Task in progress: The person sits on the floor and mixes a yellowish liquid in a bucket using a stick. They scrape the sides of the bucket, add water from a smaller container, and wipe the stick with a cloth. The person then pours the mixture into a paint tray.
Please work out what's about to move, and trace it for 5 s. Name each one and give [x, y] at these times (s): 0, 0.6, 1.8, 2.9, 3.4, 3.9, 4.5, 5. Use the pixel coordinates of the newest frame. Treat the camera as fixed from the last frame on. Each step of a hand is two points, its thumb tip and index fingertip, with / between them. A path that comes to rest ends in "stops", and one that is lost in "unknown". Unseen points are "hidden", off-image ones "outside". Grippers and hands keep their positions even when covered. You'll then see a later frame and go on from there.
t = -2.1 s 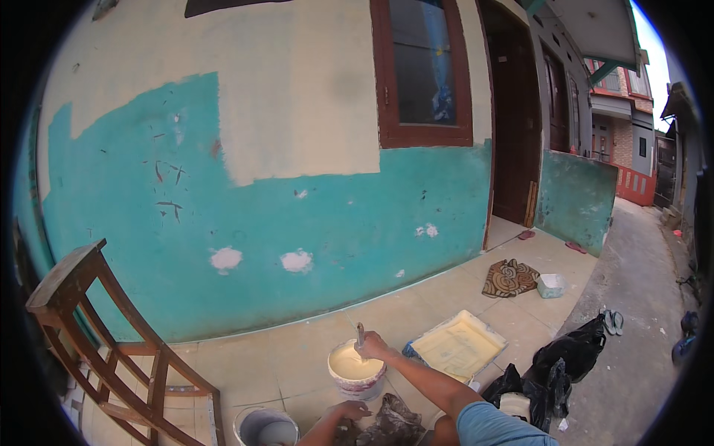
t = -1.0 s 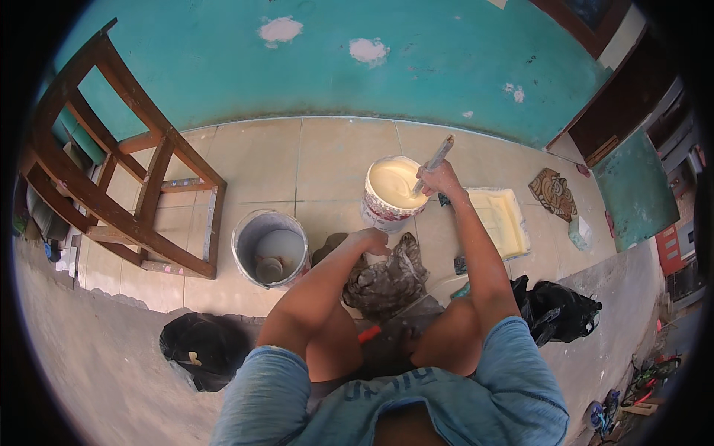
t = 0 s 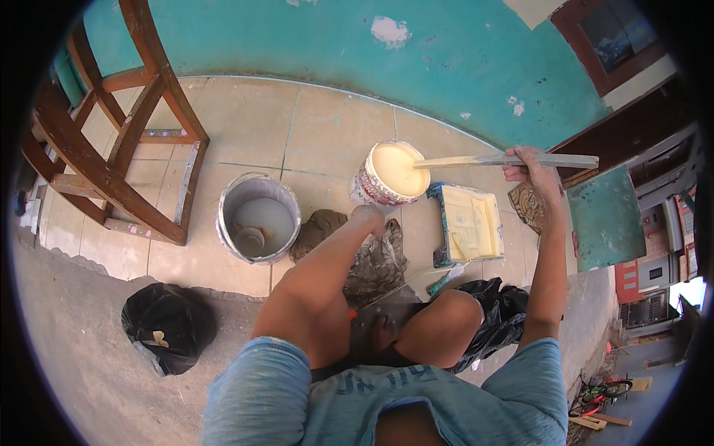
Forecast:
long flat wooden stirring stick: [508, 161] [452, 159] [406, 145] [397, 144] [414, 136] [415, 137] [408, 136] [418, 140]
left hand: [382, 235]/[371, 225] [379, 194]/[369, 187] [334, 162]/[332, 177] [436, 110]/[425, 125] [451, 104]/[440, 116] [452, 107]/[437, 121] [446, 103]/[434, 115] [455, 110]/[441, 122]
right hand: [519, 147]/[510, 153] [436, 152]/[437, 166] [404, 154]/[403, 154] [375, 134]/[366, 145] [392, 135]/[384, 143] [393, 132]/[387, 143] [388, 130]/[379, 141] [400, 134]/[390, 145]

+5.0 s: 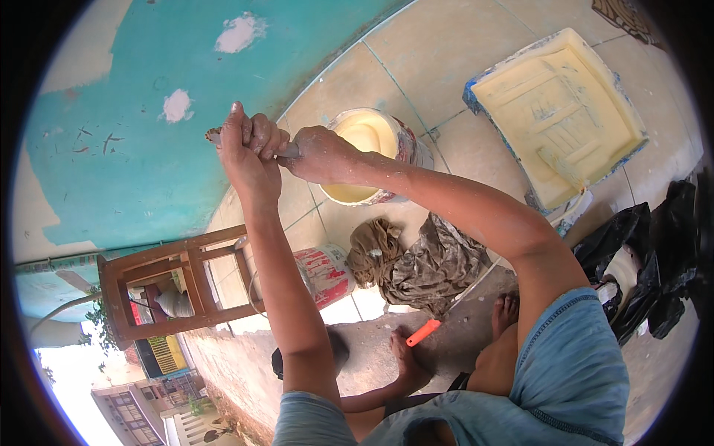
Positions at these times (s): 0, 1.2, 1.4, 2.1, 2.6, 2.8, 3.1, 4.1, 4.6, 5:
long flat wooden stirring stick: [290, 151] [302, 137] [289, 161] [300, 136] [288, 150] [289, 148] [277, 166] [299, 128] [299, 125] [287, 148]
left hand: [236, 106]/[242, 143] [247, 104]/[261, 138] [239, 112]/[248, 149] [264, 92]/[271, 128] [249, 104]/[257, 137] [236, 115]/[248, 147] [230, 121]/[239, 154] [252, 91]/[263, 125] [260, 87]/[268, 119] [250, 98]/[253, 133]
right hand: [284, 156]/[304, 162] [293, 144]/[310, 145] [281, 167]/[291, 168] [283, 145]/[293, 145] [273, 154]/[290, 158] [283, 153]/[307, 153] [268, 168]/[286, 169] [293, 137]/[307, 138] [287, 130]/[302, 131] [275, 152]/[285, 155]

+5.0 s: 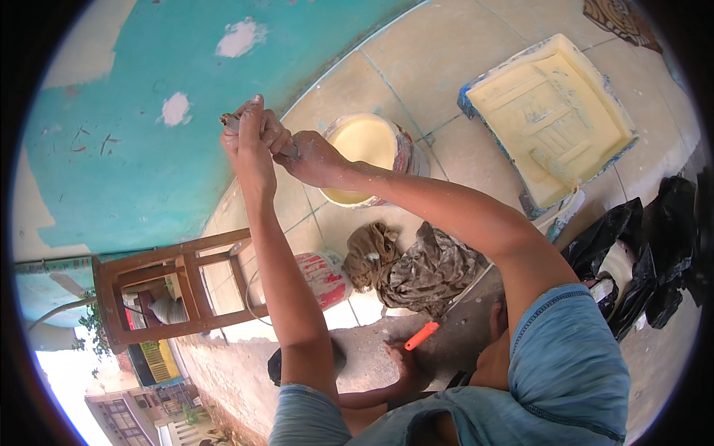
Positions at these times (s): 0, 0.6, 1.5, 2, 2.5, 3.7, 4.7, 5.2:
long flat wooden stirring stick: [289, 148] [287, 150] [294, 148] [290, 163] [301, 143] [301, 132] [293, 157] [295, 158]
left hand: [256, 97]/[257, 131] [244, 106]/[255, 134] [240, 119]/[252, 152] [249, 115]/[254, 154] [255, 109]/[269, 144] [252, 96]/[272, 128] [253, 105]/[259, 142] [252, 110]/[265, 143]
right hand: [277, 153]/[286, 157] [272, 157]/[285, 157] [290, 160]/[307, 158] [274, 173]/[285, 178] [287, 154]/[293, 153] [288, 145]/[305, 144] [279, 166]/[293, 168] [276, 164]/[290, 166]

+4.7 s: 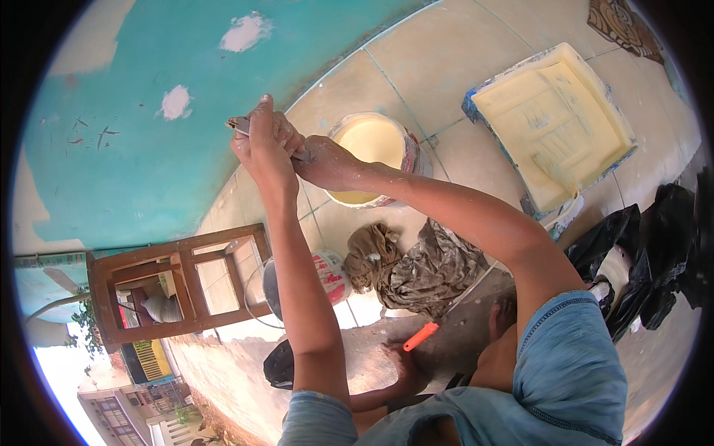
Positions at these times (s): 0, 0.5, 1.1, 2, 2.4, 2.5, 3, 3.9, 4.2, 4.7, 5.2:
long flat wooden stirring stick: [301, 154] [303, 155] [302, 150] [304, 147] [303, 152] [306, 147] [312, 154] [310, 136] [309, 152] [337, 136] [378, 79]
left hand: [264, 98]/[269, 137] [263, 103]/[275, 138] [264, 97]/[274, 130] [268, 90]/[277, 127] [260, 101]/[271, 137] [263, 94]/[274, 129] [275, 97]/[285, 132] [259, 95]/[269, 134] [281, 98]/[293, 127] [306, 203]/[326, 200] [324, 207]/[342, 197]
right hand: [286, 163]/[299, 166] [282, 161]/[296, 163] [290, 157]/[301, 163] [284, 152]/[299, 162] [279, 157]/[294, 162] [285, 154]/[299, 161] [291, 160]/[305, 167] [295, 148]/[312, 150] [287, 157]/[299, 164] [311, 141]/[334, 148] [344, 18]/[371, 54]

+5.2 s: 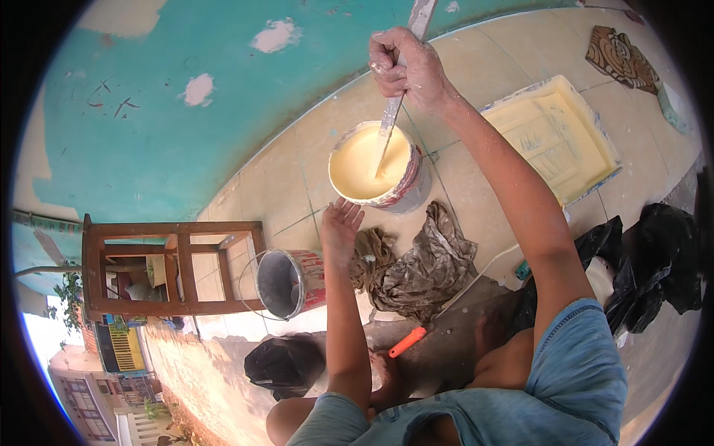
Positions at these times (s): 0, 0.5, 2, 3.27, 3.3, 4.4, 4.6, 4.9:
long flat wooden stirring stick: [399, 87] [403, 52] [457, 133] [470, 140] [470, 140] [457, 173] [467, 151] [444, 169]
left hand: [329, 205]/[345, 199] [332, 205]/[345, 197] [347, 198]/[356, 192] [352, 199]/[363, 188] stops
right hand: [380, 35]/[396, 66] outside [428, 133]/[439, 142] [488, 110]/[497, 124] [490, 110]/[498, 123] [497, 181]/[487, 165] [514, 149]/[503, 136] [459, 184]/[444, 169]

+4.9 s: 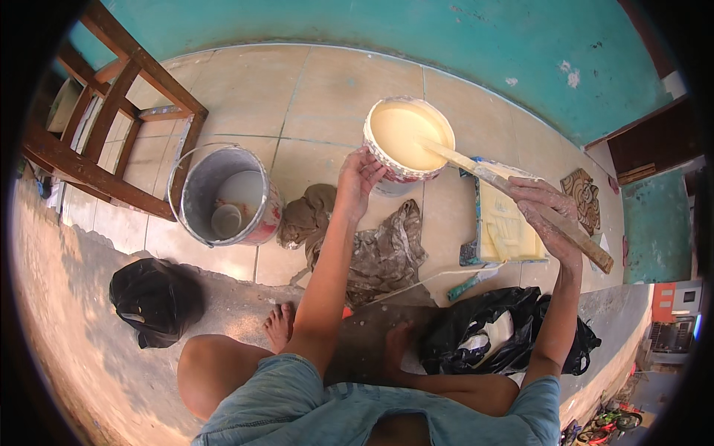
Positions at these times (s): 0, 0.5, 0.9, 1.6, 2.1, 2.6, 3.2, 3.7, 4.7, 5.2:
long flat wooden stirring stick: [519, 194] [493, 209] [540, 216] [502, 171] [504, 172] [505, 179] [549, 154] [519, 129] [481, 120] [477, 114]
right hand: [523, 210]/[518, 193] [495, 226]/[488, 214] [560, 247]/[557, 237] [530, 170]/[524, 180] [529, 168]/[523, 173] [540, 176]/[528, 179] [585, 132]/[576, 141] [509, 104]/[508, 123] [455, 116]/[457, 128] [449, 110]/[453, 123]

